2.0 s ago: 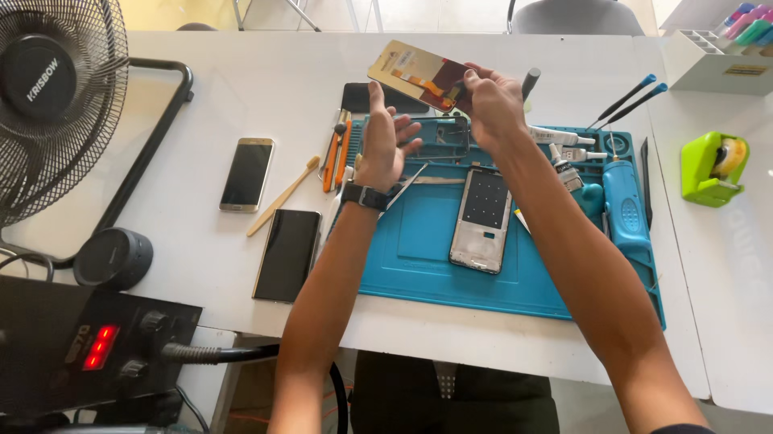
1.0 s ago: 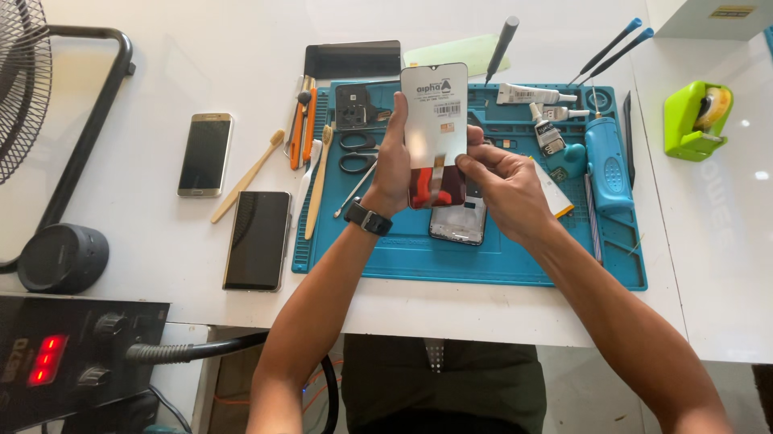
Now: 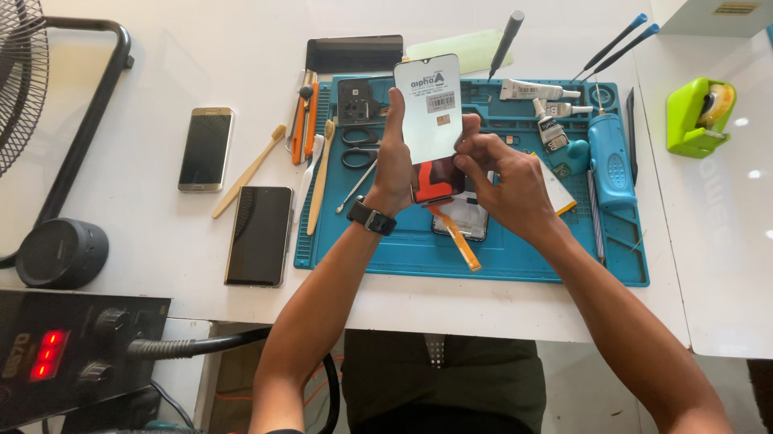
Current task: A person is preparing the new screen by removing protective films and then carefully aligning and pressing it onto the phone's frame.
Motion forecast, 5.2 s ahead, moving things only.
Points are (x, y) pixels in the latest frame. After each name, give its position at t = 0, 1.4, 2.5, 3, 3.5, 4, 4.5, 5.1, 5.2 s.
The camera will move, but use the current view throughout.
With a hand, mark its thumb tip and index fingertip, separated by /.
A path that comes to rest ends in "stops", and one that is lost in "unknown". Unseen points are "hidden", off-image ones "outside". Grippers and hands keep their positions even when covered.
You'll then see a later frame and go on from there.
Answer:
replacement phone screen with orange flex cable: (431, 128) (450, 127) (541, 78) (523, 89) (467, 127) (452, 144) stops
red protective film: (437, 178) (456, 179) (539, 130) (524, 140) (481, 173) (472, 190) stops
thin metal pry tool: (356, 187) hidden hidden (400, 132) (413, 135) (419, 153) stops
left hand: (399, 102)/(452, 90) (463, 136)/(460, 120) (406, 153)/(401, 138) (399, 151)/(403, 138) (448, 137)/(454, 125) (470, 164)/(475, 153) (469, 165)/(478, 157) stops
right hand: (460, 166)/(459, 156) (468, 158)/(463, 146) (567, 101)/(570, 98) (546, 112)/(546, 109) (495, 168)/(483, 127) (480, 178)/(465, 146) (480, 173)/(469, 149) stops

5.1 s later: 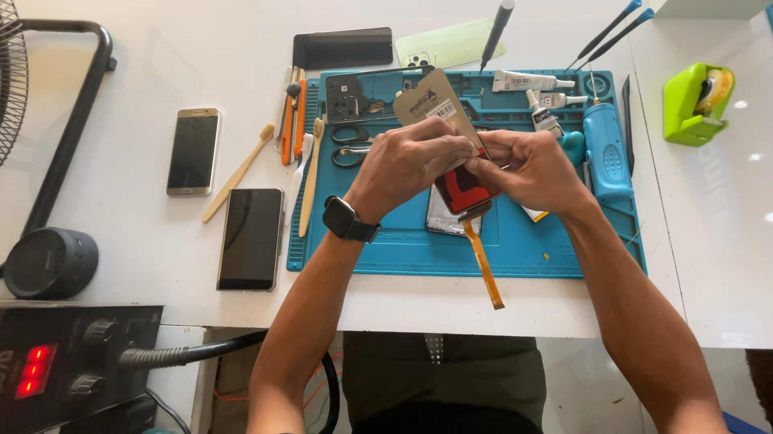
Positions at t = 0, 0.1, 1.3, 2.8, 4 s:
replacement phone screen with orange flex cable: (444, 141) (444, 141) (439, 134) (437, 125) (409, 119)
red protective film: (465, 188) (465, 188) (457, 183) (446, 178) (425, 174)
thin metal pry tool: (413, 149) (412, 149) (392, 150) (318, 183) (318, 183)
left hand: (463, 160)/(473, 155) (463, 160)/(473, 155) (458, 157)/(467, 152) (383, 103)/(448, 91) (360, 100)/(410, 71)
right hand: (472, 169)/(461, 144) (473, 169)/(462, 144) (470, 170)/(475, 146) (463, 163)/(472, 154) (448, 172)/(451, 172)

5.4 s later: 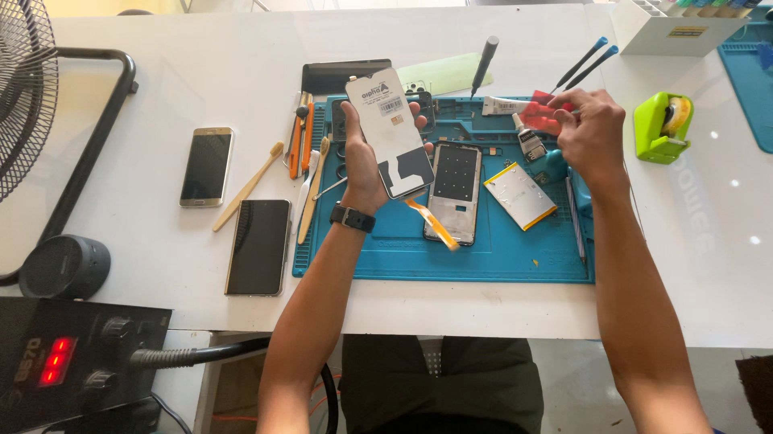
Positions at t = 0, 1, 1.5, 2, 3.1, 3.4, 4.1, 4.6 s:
replacement phone screen with orange flex cable: (389, 133) (381, 130) (390, 143) (387, 143) (333, 107) (322, 92) (338, 81) (367, 88)
open phone frame: (453, 193) (453, 193) (453, 193) (440, 186) (458, 142) (471, 128) (496, 108) (512, 101)
left hand: (347, 114)/(384, 96) (347, 118)/(386, 96) (367, 121)/(405, 118) (365, 121)/(402, 119) (301, 110)/(334, 69) (287, 94)/(316, 51) (369, 123)/(319, 65) (405, 140)/(344, 70)
right hand: (557, 120)/(549, 110) (514, 133)/(520, 138) (486, 165)/(476, 183) (472, 149)/(457, 166) (503, 128)/(469, 125) (517, 122)/(488, 118) (550, 119)/(501, 104) (563, 117)/(520, 94)

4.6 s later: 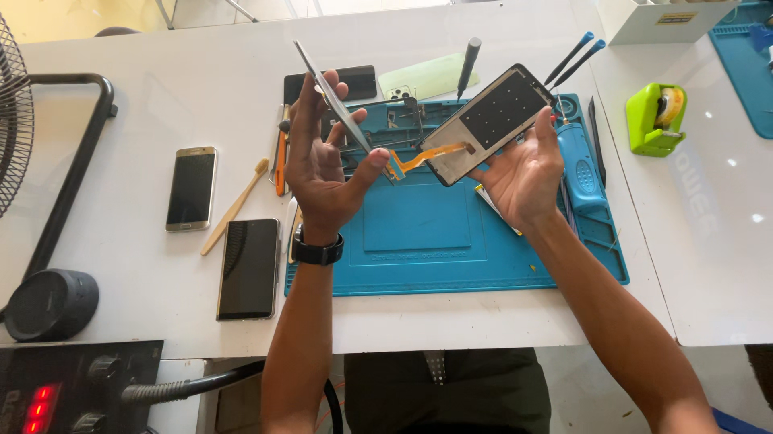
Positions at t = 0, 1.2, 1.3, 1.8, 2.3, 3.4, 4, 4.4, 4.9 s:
replacement phone screen with orange flex cable: (341, 108) (384, 117) (387, 119) (409, 123) (432, 128) (447, 132) (447, 130) (455, 140) (461, 147)
open phone frame: (487, 125) (490, 121) (491, 119) (482, 125) (478, 127) (468, 134) (465, 135) (466, 146) (465, 149)
left hand: (386, 158)/(314, 92) (416, 171)/(360, 99) (419, 173)/(364, 99) (434, 177)/(383, 107) (458, 177)/(413, 114) (462, 175)/(422, 118) (461, 174)/(419, 115) (479, 186)/(424, 115) (488, 192)/(431, 117)
right hand: (550, 122)/(506, 97) (527, 130)/(496, 102) (522, 131)/(517, 99) (511, 139)/(483, 113) (504, 149)/(469, 118) (503, 159)/(468, 122) (509, 153)/(468, 128) (501, 134)/(462, 128) (495, 139)/(459, 138)

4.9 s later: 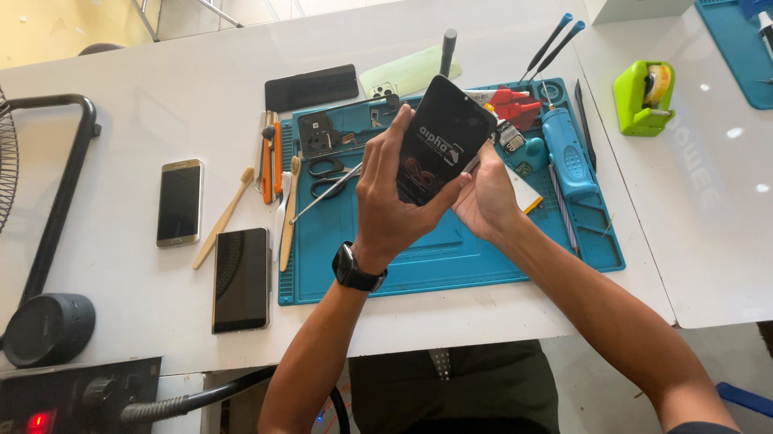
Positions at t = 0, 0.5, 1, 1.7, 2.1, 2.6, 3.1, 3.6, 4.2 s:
left hand: (469, 188)/(404, 115) (473, 191)/(409, 118) (465, 181)/(410, 117) (459, 184)/(427, 129) (461, 188)/(432, 134) stops
right hand: (475, 132)/(440, 133) (481, 131)/(437, 135) (496, 122)/(433, 126) (523, 120)/(450, 112) (522, 128)/(447, 114) (520, 130)/(448, 116) (519, 130)/(447, 115) (512, 130)/(442, 114) (489, 135)/(430, 124)

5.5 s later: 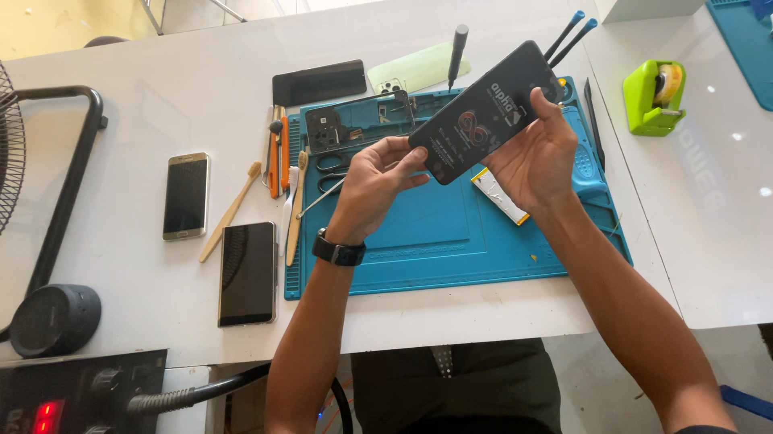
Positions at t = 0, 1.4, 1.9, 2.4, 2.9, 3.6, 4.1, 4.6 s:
replacement phone screen with orange flex cable: (486, 113) (471, 104) (443, 139) (428, 179) (416, 207) (423, 214) stops
open phone frame: (487, 116) (472, 107) (443, 135) (428, 174) (416, 202) (422, 209) stops
left hand: (425, 159)/(423, 149) (415, 152)/(408, 131) (393, 159)/(385, 153) (390, 193)/(379, 189) (377, 226)/(370, 222) (407, 251)/(402, 186) (413, 248)/(412, 197) (438, 194)/(418, 201)
right hand: (543, 99)/(508, 85) (514, 117)/(526, 90) (489, 138)/(490, 118) (480, 186)/(472, 183) (476, 221)/(463, 210) (481, 238)/(467, 223) (481, 243)/(469, 226) (469, 215)/(462, 211)

